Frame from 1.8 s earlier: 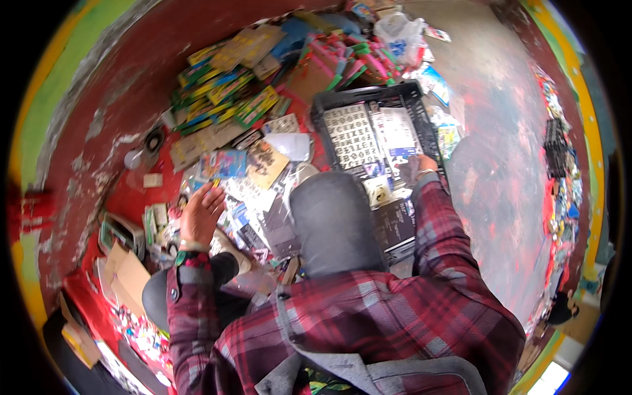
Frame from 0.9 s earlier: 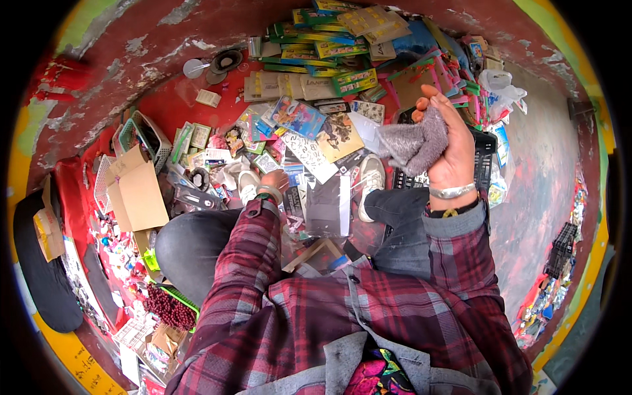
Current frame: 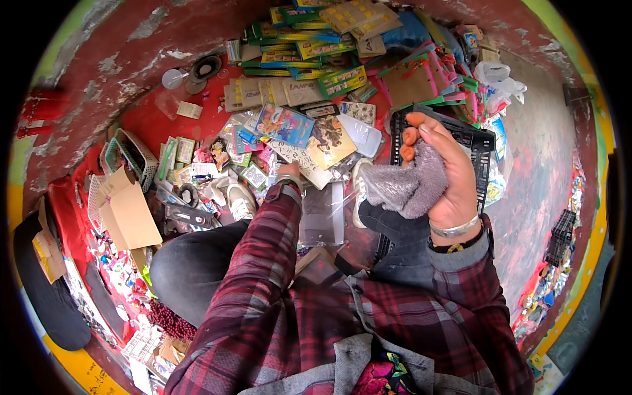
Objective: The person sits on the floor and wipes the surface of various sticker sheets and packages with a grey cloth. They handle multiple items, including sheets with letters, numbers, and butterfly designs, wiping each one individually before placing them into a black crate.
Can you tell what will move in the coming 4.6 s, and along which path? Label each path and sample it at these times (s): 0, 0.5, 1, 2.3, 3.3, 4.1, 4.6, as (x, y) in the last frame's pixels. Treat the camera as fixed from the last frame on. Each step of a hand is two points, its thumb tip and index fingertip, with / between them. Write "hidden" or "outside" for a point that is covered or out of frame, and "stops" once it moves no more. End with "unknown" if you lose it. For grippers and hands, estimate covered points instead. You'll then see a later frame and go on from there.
grey cloth: (407, 184) (407, 171) (399, 163) (334, 204) (345, 182) (368, 143) (249, 166)
white patterned tattoo sticker sheet: (302, 163) (273, 172) (245, 171) (224, 137) (138, 143) (227, 153) (346, 161)
dark blue tattoo package: hidden hidden (242, 120) (267, 148) (292, 188) (280, 223) hidden
left hand: (297, 160)/(297, 165) (255, 169)/(244, 170) (221, 161)/(214, 159) (291, 198)/(285, 165) (109, 174)/(113, 153) (175, 148)/(200, 124) (209, 155)/(261, 114)
right hand: (431, 130)/(412, 119) (426, 123)/(411, 113) (423, 116)/(411, 106) (336, 140)/(304, 169) (337, 140)/(329, 144) (430, 118)/(407, 83) (268, 181)/(256, 127)

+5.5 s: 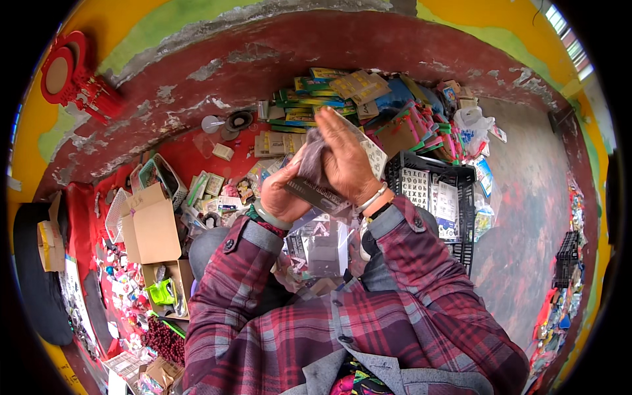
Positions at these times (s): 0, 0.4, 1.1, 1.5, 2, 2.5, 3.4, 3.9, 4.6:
grey cloth: (313, 160) (305, 169) (330, 169) (324, 176) (351, 160) (350, 158) (342, 173) (289, 169) (364, 130)
white patterned tattoo sticker sheet: (341, 168) (342, 172) (323, 194) (320, 203) (295, 176) (302, 172) (302, 206) (338, 172) (296, 172)
left hand: (292, 159)/(320, 138) (301, 184)/(322, 149) (308, 169)/(314, 167) (308, 166)/(309, 165) (250, 143)/(255, 141) (260, 143)/(260, 134) (300, 186)/(308, 178) (273, 156)/(294, 149) (249, 146)/(274, 129)
right hand: (322, 153)/(319, 117) (322, 157)/(307, 129) (335, 162)/(328, 151) (327, 171)/(322, 160) (349, 153)/(342, 143) (348, 149)/(341, 140) (348, 163)/(336, 155) (294, 195)/(280, 159) (351, 143)/(345, 121)

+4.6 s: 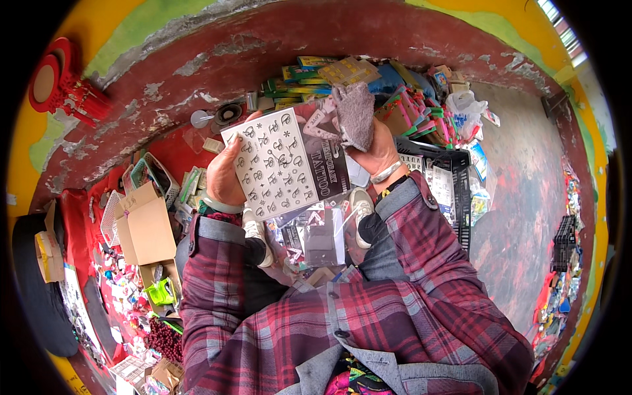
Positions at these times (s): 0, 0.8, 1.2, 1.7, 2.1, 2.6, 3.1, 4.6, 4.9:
grey cloth: (354, 115) (339, 126) (378, 103) (305, 130) (331, 124) (348, 156) (346, 161) (303, 163) (305, 157)
white patterned tattoo sticker sheet: (286, 161) (301, 169) (285, 154) (292, 168) (255, 137) (298, 119) (293, 158) (310, 205) (312, 203)
left hand: (236, 136)/(261, 118) (270, 149)/(281, 143) (246, 144)/(265, 135) (261, 139)/(288, 129) (210, 137)/(228, 120) (210, 125)/(228, 124) (262, 153)/(280, 149) (307, 183)/(316, 173) (306, 173)/(314, 165)
right hand: (342, 128)/(335, 106) (335, 126)/(329, 113) (373, 103)/(378, 87) (310, 153)/(303, 118) (338, 133)/(332, 101) (341, 123)/(335, 126) (337, 132)/(332, 133) (297, 160)/(297, 131) (302, 151)/(303, 125)

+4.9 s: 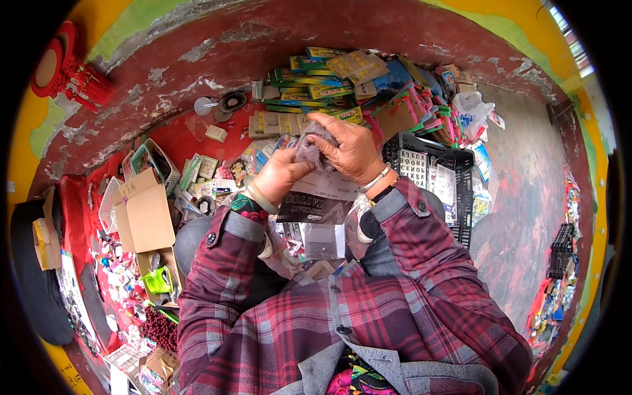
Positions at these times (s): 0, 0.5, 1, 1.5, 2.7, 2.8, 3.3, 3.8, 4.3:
grey cloth: (314, 146) (349, 122) hidden hidden (285, 196) (283, 197) (284, 206) (291, 198) (304, 158)
white patterned tattoo sticker sheet: (318, 194) (288, 148) (310, 149) (290, 139) (409, 238) (405, 236) (399, 224) (409, 225) hidden
left hand: (314, 163)/(322, 155) (256, 136)/(265, 127) (271, 140)/(285, 134) (260, 134)/(280, 133) (256, 179)/(267, 179) (257, 181)/(268, 182) (260, 189)/(268, 189) (267, 180)/(275, 179) (269, 151)/(274, 118)
right hand: (311, 140)/(314, 113) (349, 113)/(355, 100) (338, 128)/(320, 135) (332, 145)/(324, 132) (419, 257)/(421, 251) (414, 254)/(416, 248) (406, 242)/(406, 238) (433, 212)/(428, 209) (324, 172)/(299, 134)

